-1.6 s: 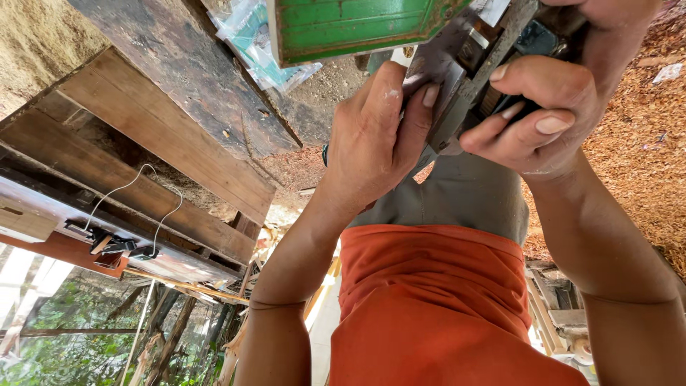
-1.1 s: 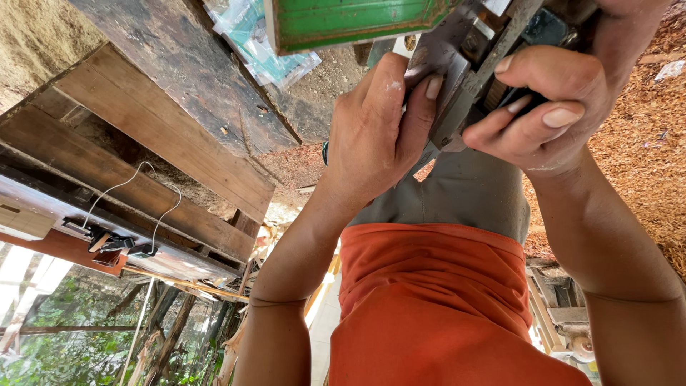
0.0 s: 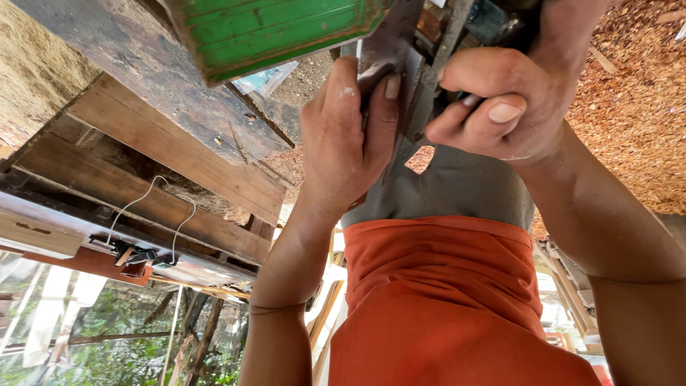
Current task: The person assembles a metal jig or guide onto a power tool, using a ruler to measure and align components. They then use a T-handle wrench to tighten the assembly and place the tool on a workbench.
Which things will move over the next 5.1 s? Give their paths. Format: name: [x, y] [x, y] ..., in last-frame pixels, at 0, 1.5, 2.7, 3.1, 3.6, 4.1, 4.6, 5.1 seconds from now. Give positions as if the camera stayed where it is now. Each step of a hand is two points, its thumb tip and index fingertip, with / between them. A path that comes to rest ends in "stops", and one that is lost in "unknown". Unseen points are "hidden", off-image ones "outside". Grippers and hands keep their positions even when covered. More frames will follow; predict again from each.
electric hand planer with silver base plate: [450, 48] [423, 46] [422, 43] [424, 30] [412, 25] [410, 26] [406, 27] [397, 25]
try square with green handle: [381, 48] [332, 29] [332, 26] [338, 19] [323, 44] [322, 35] [317, 33] [160, 102]
left hand: [390, 81]/[368, 73] [346, 47]/[330, 36] [345, 50]/[328, 35] [344, 46]/[331, 40] [314, 75]/[292, 78] [321, 63]/[299, 62] [313, 60]/[293, 68] [167, 89]/[152, 83]
right hand: [487, 91]/[462, 76] [484, 83]/[458, 56] [467, 125]/[445, 90] [481, 113]/[448, 73] [494, 63]/[469, 3] [494, 59]/[461, 9] [485, 71]/[454, 13] [467, 72]/outside

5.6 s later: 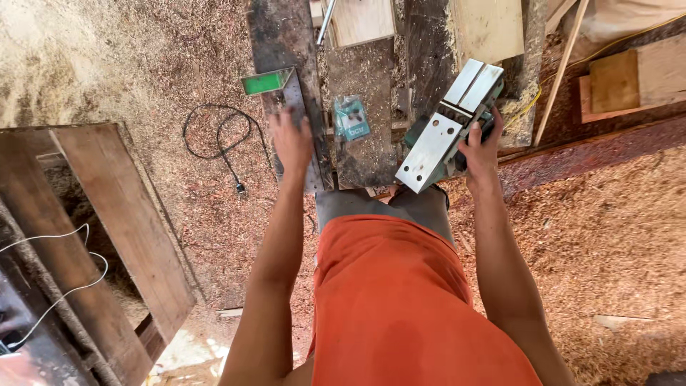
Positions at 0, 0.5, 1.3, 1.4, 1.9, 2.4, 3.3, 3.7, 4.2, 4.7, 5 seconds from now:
electric hand planer with silver base plate: [452, 120] [411, 125] [402, 106] [402, 102] [404, 90] [397, 113] [403, 93] stops
metal T-handle wrench: [327, 17] [327, 17] [327, 17] [327, 17] [327, 17] [327, 17] [353, 50] [373, 79] [376, 68] [376, 78] [380, 74]
left hand: [305, 120]/[293, 110] [394, 143]/[368, 117] [392, 123]/[363, 108] [394, 125]/[364, 110] [394, 107]/[362, 90] [327, 20]/[307, 0] [363, 64]/[363, 57] [398, 88]/[394, 78] [404, 68]/[395, 65] [406, 67]/[398, 81] [407, 70]/[393, 67]
right hand: [475, 120]/[496, 109] [440, 124]/[434, 95] [424, 96]/[411, 77] [426, 99]/[416, 76] [422, 77]/[427, 65] [418, 112]/[422, 93] [412, 93]/[426, 64] [408, 88]/[423, 65] [406, 86]/[419, 67] [407, 88]/[416, 68] [407, 92]/[417, 69]

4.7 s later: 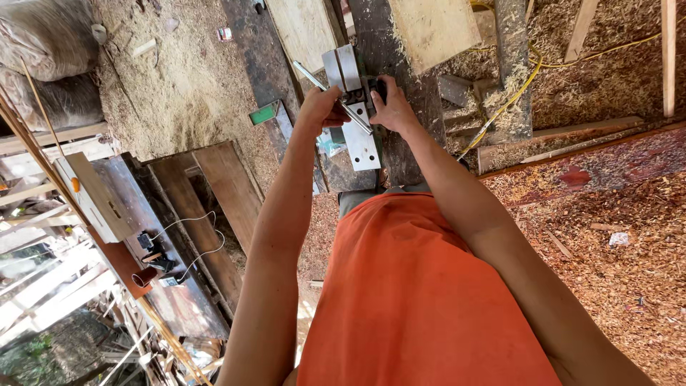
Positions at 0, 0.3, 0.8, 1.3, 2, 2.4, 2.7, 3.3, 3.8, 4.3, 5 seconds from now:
metal T-handle wrench: [333, 99] [337, 93] [337, 95] [347, 66] [348, 73] [349, 72] [348, 76] [351, 80] [340, 104] [345, 93] [342, 90]
left hand: [340, 90]/[341, 101] [343, 92]/[335, 89] [346, 92]/[336, 93] [355, 87]/[339, 72] [352, 87]/[345, 85] [352, 93]/[341, 85] [351, 97]/[340, 93] [353, 95]/[342, 90] [313, 110]/[331, 112] [305, 101]/[321, 105] [337, 93]/[329, 85]
right hand: [370, 99]/[383, 77] [370, 103]/[382, 78] [371, 102]/[383, 77] [371, 74]/[376, 46] [343, 61]/[348, 51] [361, 91]/[350, 53] [354, 98]/[352, 65] [356, 98]/[350, 74] [342, 108]/[351, 80] [346, 104]/[355, 77] [358, 103]/[349, 72]

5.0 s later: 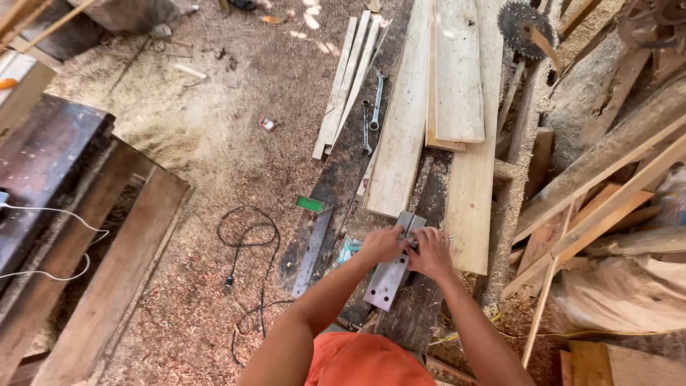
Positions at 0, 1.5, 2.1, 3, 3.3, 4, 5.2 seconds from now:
metal T-handle wrench: [405, 240] [379, 232] [384, 234] [404, 232] [397, 236] [388, 236] [397, 242]
left hand: [409, 240]/[400, 231] [385, 238]/[381, 239] [391, 237]/[392, 242] [391, 240]/[397, 232] [390, 244]/[389, 232] [376, 197]/[371, 208] [392, 241]/[395, 231]
right hand: [408, 256]/[416, 234] [494, 351]/[485, 347] [499, 347]/[489, 344] [443, 235]/[438, 234] [408, 242]/[410, 225] [403, 247]/[416, 254] [402, 250]/[409, 249]

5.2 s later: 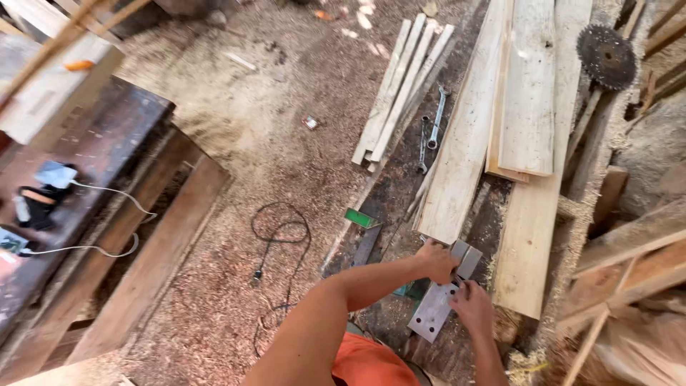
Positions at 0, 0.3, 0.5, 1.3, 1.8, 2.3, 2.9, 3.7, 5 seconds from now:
metal T-handle wrench: [453, 277] [449, 275] [447, 274] [452, 267] [466, 274] [469, 277] [462, 283] [467, 278] [460, 265]
left hand: [449, 276]/[451, 265] [444, 276]/[452, 272] [442, 276]/[451, 273] [450, 280]/[445, 273] [457, 280]/[459, 273] [458, 286]/[463, 271] [451, 263]/[446, 264] [487, 238]/[476, 240] [455, 278]/[451, 271]
right hand: [459, 287]/[465, 286] [499, 320]/[504, 315] [502, 356]/[502, 352] outside outside [514, 304]/[512, 296] [486, 270]/[494, 284] [468, 298]/[474, 306] [521, 369]/[510, 370]

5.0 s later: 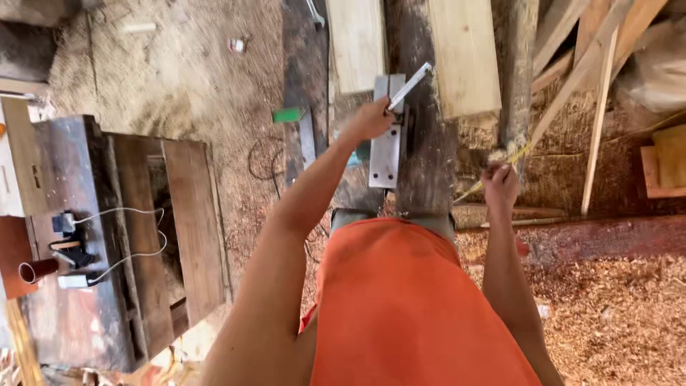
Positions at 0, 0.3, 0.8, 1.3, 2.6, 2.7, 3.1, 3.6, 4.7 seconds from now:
metal T-handle wrench: [393, 103] [393, 107] [399, 104] [408, 112] [388, 116] [389, 122] [390, 120] [407, 114] [394, 104]
left hand: [394, 118]/[390, 114] [393, 117]/[388, 114] [397, 119]/[394, 110] [405, 120]/[408, 114] [362, 86]/[363, 97] [362, 86]/[363, 98] [361, 81]/[363, 92] [405, 121]/[404, 115] [387, 116]/[385, 113]
right hand: [496, 167]/[489, 174] [511, 174]/[499, 176] [508, 164]/[493, 167] [453, 114]/[453, 110] [402, 128]/[422, 120] [399, 127]/[422, 120] [399, 125]/[424, 122] [444, 115]/[449, 95] [497, 148]/[490, 148]

